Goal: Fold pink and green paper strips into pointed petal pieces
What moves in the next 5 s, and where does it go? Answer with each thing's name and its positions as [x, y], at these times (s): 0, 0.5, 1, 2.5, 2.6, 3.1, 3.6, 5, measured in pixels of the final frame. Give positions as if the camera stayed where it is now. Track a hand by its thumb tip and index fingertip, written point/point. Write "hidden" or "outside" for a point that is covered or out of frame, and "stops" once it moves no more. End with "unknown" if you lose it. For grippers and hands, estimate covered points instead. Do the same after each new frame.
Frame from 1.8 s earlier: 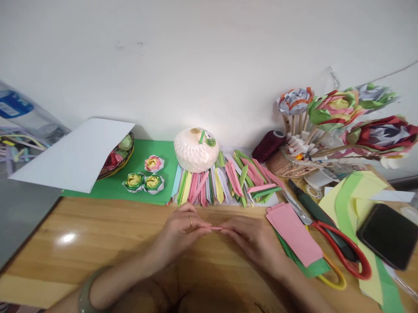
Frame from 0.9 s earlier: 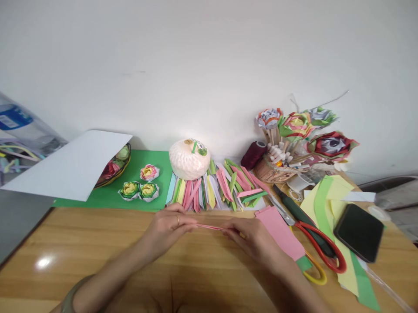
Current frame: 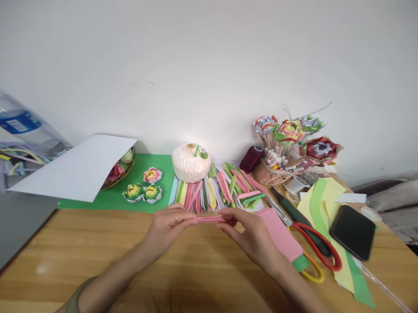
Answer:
narrow folded pink paper petal: [208, 219] [213, 228] [203, 204] hidden hidden hidden hidden hidden
pink paper rectangle: [282, 233] [282, 233] [282, 233] [277, 223] [277, 223] [212, 237] [210, 227] [210, 215]
left hand: [196, 221]/[201, 221] [197, 222]/[201, 228] [174, 194]/[175, 197] [184, 210]/[185, 210] [185, 211]/[186, 212] [206, 248]/[206, 248] [204, 246]/[201, 243] [193, 227]/[193, 231]
right hand: [220, 222]/[216, 218] [228, 233]/[228, 242] [217, 214]/[216, 221] [289, 233]/[284, 231] [288, 232]/[281, 227] [220, 251]/[214, 245] [229, 235]/[221, 233] [224, 219]/[230, 224]

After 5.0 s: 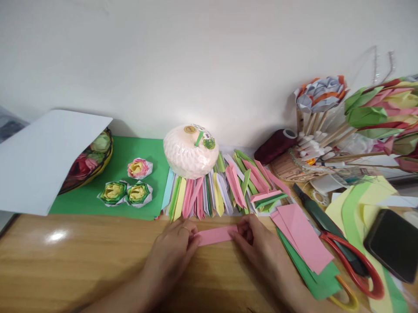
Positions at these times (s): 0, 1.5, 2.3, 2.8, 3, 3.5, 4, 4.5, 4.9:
pink paper rectangle: [216, 235] [219, 238] [218, 245] [211, 248] [210, 247] [210, 248] [210, 257] [216, 268] [214, 287]
left hand: [193, 234]/[193, 238] [203, 239]/[215, 235] [189, 258]/[200, 246] [182, 253]/[194, 245] [180, 253]/[194, 245] [172, 257]/[189, 247] [171, 264]/[186, 253] [199, 258]/[204, 246] [204, 279]/[219, 267]
right hand: [233, 228]/[240, 233] [260, 260]/[240, 233] [254, 263]/[234, 237] [217, 264]/[201, 245] [235, 262]/[216, 242] [255, 260]/[234, 238] [240, 250]/[235, 230] [232, 260]/[225, 256] [232, 284]/[228, 286]

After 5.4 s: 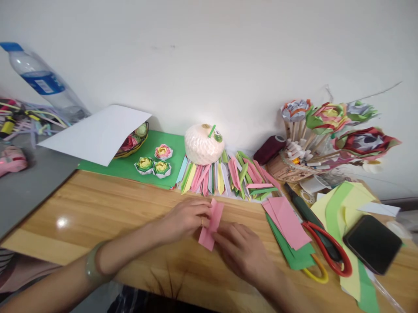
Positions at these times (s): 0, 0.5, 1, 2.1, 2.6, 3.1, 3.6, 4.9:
pink paper rectangle: [211, 224] [222, 212] [222, 211] [222, 211] [225, 212] [222, 231] [222, 235] [223, 237]
left hand: [210, 219]/[210, 228] [210, 229]/[211, 228] [210, 228]/[209, 229] [210, 229]/[207, 230] [207, 225]/[208, 224] [207, 221]/[211, 217] [205, 225]/[211, 220] [203, 222]/[212, 221]
right hand: [221, 244]/[211, 238] [227, 228]/[223, 229] [222, 225]/[220, 231] [221, 221]/[222, 228] [228, 235]/[216, 227] [222, 217]/[216, 218] [222, 213]/[218, 214] [227, 223]/[216, 213]

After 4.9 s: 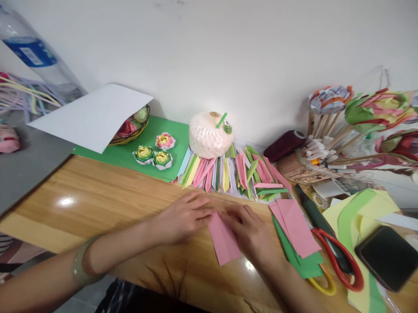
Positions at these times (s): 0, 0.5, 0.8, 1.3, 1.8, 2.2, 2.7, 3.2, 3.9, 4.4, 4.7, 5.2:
pink paper rectangle: [224, 238] [221, 240] [218, 242] [219, 216] [217, 213] [216, 212] [216, 212] [218, 213] [217, 235] [215, 235] stops
left hand: [203, 220]/[213, 219] [202, 220]/[216, 220] [201, 218]/[215, 218] [205, 230]/[205, 235] [203, 231]/[199, 234] [204, 231]/[199, 234] [205, 232]/[204, 235] [206, 230]/[202, 230] [202, 226]/[208, 223] [200, 224]/[209, 220] [201, 222]/[213, 217] [199, 222]/[213, 217]
right hand: [230, 223]/[218, 212] [241, 249]/[230, 246] [236, 259]/[224, 257] [224, 232]/[216, 228] [219, 226]/[218, 232] [220, 224]/[221, 231] [219, 222]/[221, 230] [226, 230]/[218, 230] [223, 216]/[222, 217] [221, 219]/[215, 215] [220, 224]/[212, 216] [219, 226]/[210, 220]

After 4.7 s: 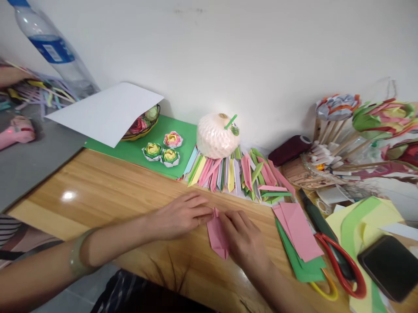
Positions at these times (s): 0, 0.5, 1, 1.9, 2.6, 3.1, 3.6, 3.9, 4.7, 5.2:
pink paper rectangle: [217, 234] [217, 235] [221, 231] [221, 212] stops
left hand: [206, 220]/[218, 215] [204, 220]/[217, 216] [201, 218]/[212, 216] [205, 217]/[209, 215] [207, 212]/[207, 216] [208, 210]/[208, 213] [209, 208]/[208, 214] [208, 207]/[208, 212] [205, 206]/[209, 209] [206, 213]/[213, 218]
right hand: [225, 223]/[217, 215] [223, 225]/[214, 218] [243, 229]/[233, 223] [241, 222]/[233, 220] [233, 227]/[232, 220] [235, 217]/[234, 220] [235, 213]/[234, 218] [234, 213]/[234, 218] [235, 214]/[233, 215] [239, 230]/[226, 220]

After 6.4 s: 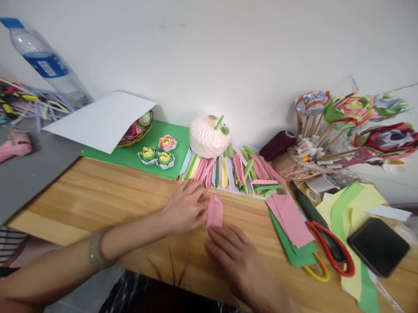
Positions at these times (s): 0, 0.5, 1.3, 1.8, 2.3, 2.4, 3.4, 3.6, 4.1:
left hand: [207, 209]/[212, 202] [212, 205]/[216, 207] [205, 213]/[206, 216] [206, 213]/[205, 215] [207, 211]/[205, 213] [206, 213]/[205, 215] [203, 212]/[202, 214] [202, 211]/[211, 209] [207, 215]/[221, 212]
right hand: [220, 253]/[205, 244] [231, 220]/[219, 211] [233, 217]/[227, 212] [234, 214]/[231, 216] [233, 212]/[231, 216] [232, 210]/[230, 215] [231, 210]/[232, 214] [232, 210]/[232, 213] [222, 232]/[219, 209]

